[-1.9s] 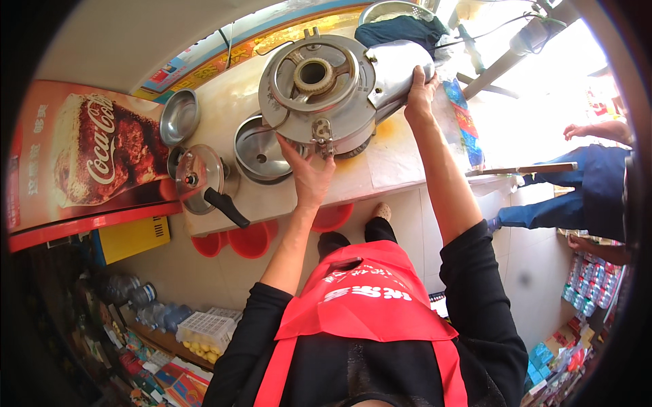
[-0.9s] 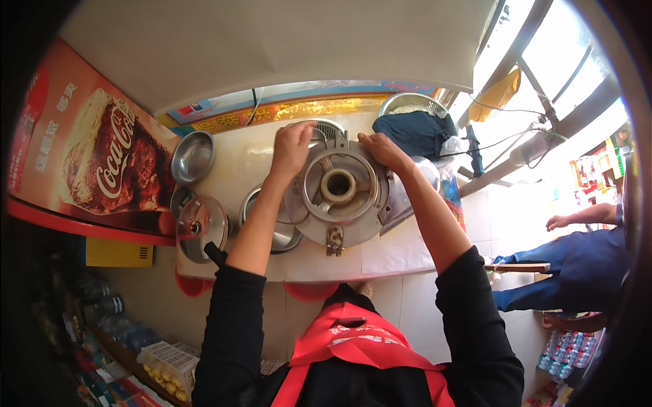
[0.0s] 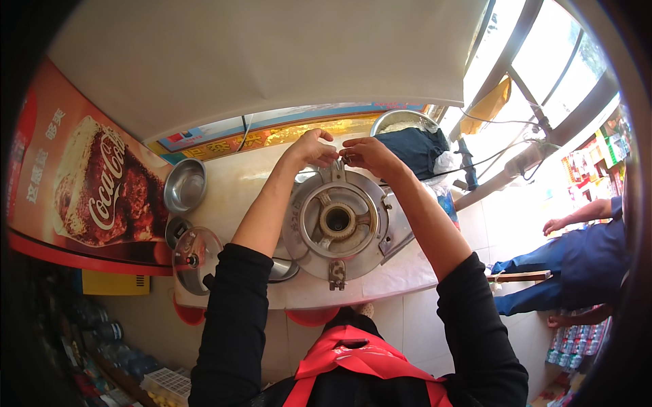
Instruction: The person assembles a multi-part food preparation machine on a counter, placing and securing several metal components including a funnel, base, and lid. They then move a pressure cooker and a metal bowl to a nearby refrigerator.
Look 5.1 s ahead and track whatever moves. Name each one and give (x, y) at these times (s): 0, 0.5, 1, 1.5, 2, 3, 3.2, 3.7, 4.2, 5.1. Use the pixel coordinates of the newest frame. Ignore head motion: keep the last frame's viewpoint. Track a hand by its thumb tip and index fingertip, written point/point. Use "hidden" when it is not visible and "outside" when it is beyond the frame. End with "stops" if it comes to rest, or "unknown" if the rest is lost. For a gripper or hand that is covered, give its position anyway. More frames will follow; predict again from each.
left hand: (335, 153)/(330, 141) (329, 152)/(335, 150) (333, 152)/(338, 148) (332, 165)/(338, 161) (331, 167)/(339, 160) (332, 168)/(338, 159) (332, 168)/(340, 161) (332, 167)/(340, 161) (323, 155)/(327, 144) (284, 273)/(284, 261)
right hand: (351, 146)/(342, 143) (340, 147)/(333, 138) (340, 152)/(335, 152) (347, 153)/(339, 152) (337, 155)/(335, 150) (347, 152)/(336, 149) (340, 154)/(334, 154) (343, 156)/(339, 151) (355, 166)/(344, 162) (359, 154)/(350, 153)

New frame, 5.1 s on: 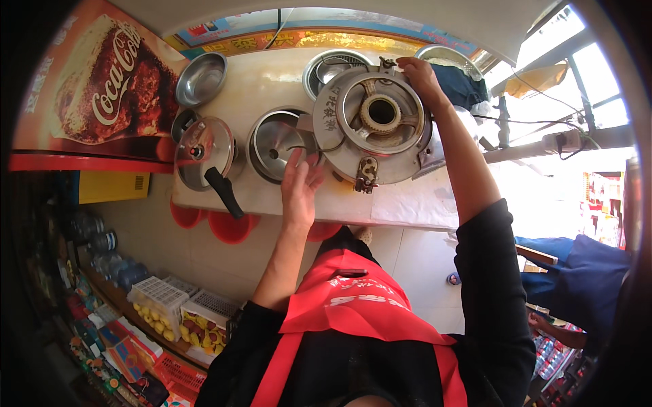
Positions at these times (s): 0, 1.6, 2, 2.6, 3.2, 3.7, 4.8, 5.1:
metal wing-nut clamp: (366, 178) (365, 178) (365, 177) (365, 177) (359, 181) (359, 178) (351, 183) (356, 182)
left hand: (303, 166)/(303, 155) (361, 191)/(358, 193) (361, 193)/(361, 192) (363, 189)/(345, 179) (363, 187)/(345, 179) stops
right hand: (407, 65)/(397, 62) (382, 192)/(383, 183) (444, 162)/(451, 149) (398, 181)/(400, 173) (371, 195)/(363, 179) (370, 188)/(370, 177) (366, 190)/(350, 178) (374, 183)/(364, 174)

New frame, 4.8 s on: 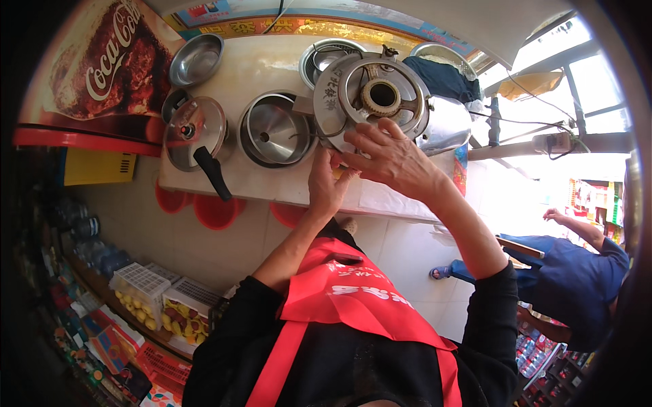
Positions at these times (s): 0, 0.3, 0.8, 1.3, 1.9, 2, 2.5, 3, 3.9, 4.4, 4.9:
metal wing-nut clamp: (347, 163) (353, 163) (353, 162) (352, 161) (362, 160) (361, 160) hidden hidden (362, 160) stops
left hand: (357, 170)/(341, 157) (360, 167)/(341, 160) (358, 169)/(340, 160) (354, 166)/(337, 156) (357, 156)/(352, 152) (357, 152)/(353, 149) (336, 159)/(334, 148) (337, 162)/(339, 155) (338, 151)/(326, 149) stops
right hand: (364, 169)/(349, 156) (372, 163)/(362, 153) (371, 169)/(354, 153) (362, 164)/(363, 159) (374, 171)/(377, 166) (371, 170)/(375, 166) (358, 158)/(354, 153) (364, 178)/(355, 159) (412, 59)/(409, 66) (410, 53)/(403, 50) (376, 51)/(392, 52)

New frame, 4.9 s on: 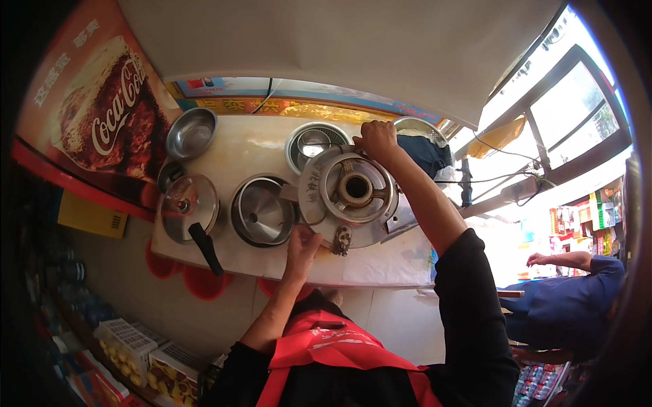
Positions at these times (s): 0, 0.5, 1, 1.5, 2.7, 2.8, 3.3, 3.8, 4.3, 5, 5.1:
left hand: (321, 235)/(310, 233) (322, 235)/(312, 233) (321, 236)/(311, 236) (321, 236)/(310, 235) (333, 258)/(321, 238) (341, 260)/(326, 236) (357, 255)/(328, 229) (345, 256)/(344, 228) (345, 253)/(348, 238) stops
right hand: (352, 140)/(366, 139) (360, 137)/(369, 140) (366, 152)/(367, 137) (361, 149)/(371, 147) (351, 240)/(344, 238) (348, 238)/(345, 235) (350, 241)/(353, 240) (353, 246)/(358, 253) (360, 141)/(378, 142) (361, 139)/(369, 140) (360, 136)/(370, 140)

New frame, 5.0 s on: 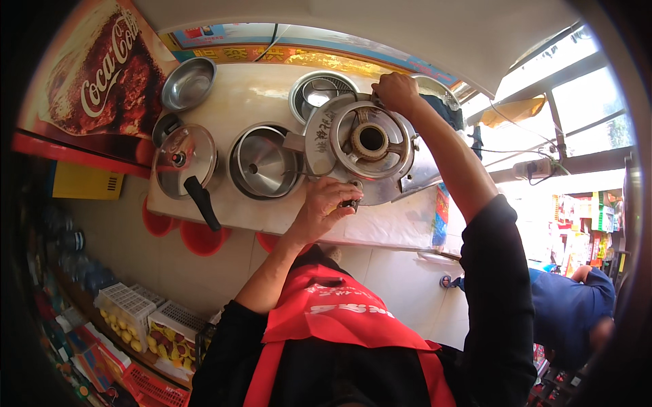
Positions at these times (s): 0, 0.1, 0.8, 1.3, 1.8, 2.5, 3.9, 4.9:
wide steel funnel hopper: (264, 161) (264, 161) (264, 161) (264, 161) (264, 161) (264, 161) (199, 85) (355, 113)
left hand: (357, 213)/(359, 197) (356, 213)/(360, 196) (357, 214)/(360, 196) (355, 215)/(359, 197) (347, 223)/(344, 184) (359, 216)/(360, 186) (171, 141)/(176, 139) (287, 116)/(287, 101)
right hand: (376, 89)/(383, 92) (374, 86)/(384, 92) (388, 104)/(380, 86) (387, 103)/(384, 86) (382, 142)/(394, 128) (358, 207)/(363, 206) (362, 301)/(359, 301) (470, 146)/(476, 115)

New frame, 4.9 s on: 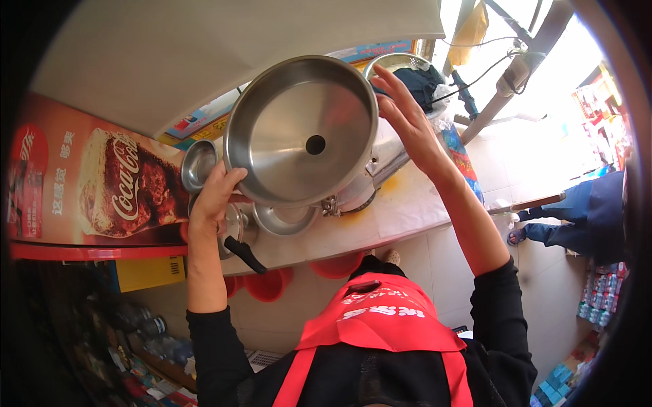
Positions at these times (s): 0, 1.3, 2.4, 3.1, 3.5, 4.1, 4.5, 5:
wide steel funnel hopper: (302, 133) (316, 129) stops
yellow cloth sleeve: (468, 35) (468, 35) (468, 35) (487, 134) (435, 178) (430, 177) (418, 162) (388, 140)
left hand: (241, 167)/(244, 155) (443, 8)/outside outside (499, 129)/(494, 126) (450, 153)/(453, 150) (410, 178)/(411, 180) (393, 158)/(394, 163) (385, 167)/(392, 166)
right hand: (380, 103)/(379, 70) (549, 50)/(541, 45) (532, 28)/(530, 29) (516, 105)/(513, 103) (457, 173)/(446, 174) (456, 152)/(454, 156) (410, 107)/(412, 113) (355, 121)/(356, 120)

